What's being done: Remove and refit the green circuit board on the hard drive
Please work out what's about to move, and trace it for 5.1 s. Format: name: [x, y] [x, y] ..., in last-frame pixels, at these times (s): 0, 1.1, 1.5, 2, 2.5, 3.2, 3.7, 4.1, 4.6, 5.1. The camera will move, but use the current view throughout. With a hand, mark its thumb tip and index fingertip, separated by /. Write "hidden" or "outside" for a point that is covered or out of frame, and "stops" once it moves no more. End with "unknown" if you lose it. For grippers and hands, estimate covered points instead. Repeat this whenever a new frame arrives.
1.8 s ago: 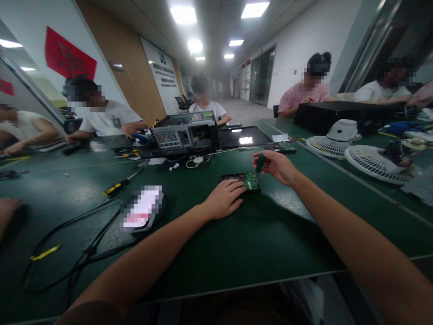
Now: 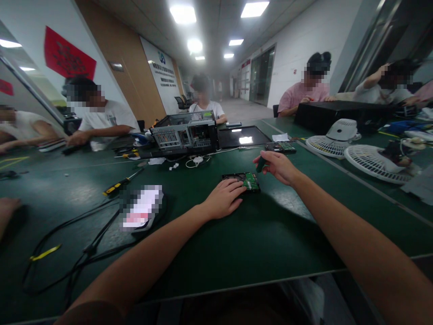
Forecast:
right hand: [261, 152]/[258, 160] [262, 152]/[257, 158] [264, 149]/[256, 159] [262, 153]/[255, 157] [265, 150]/[257, 158] [262, 154]/[259, 159] [263, 152]/[258, 158] [260, 154]/[259, 156] [257, 163]/[258, 156] [254, 164]/[260, 157]

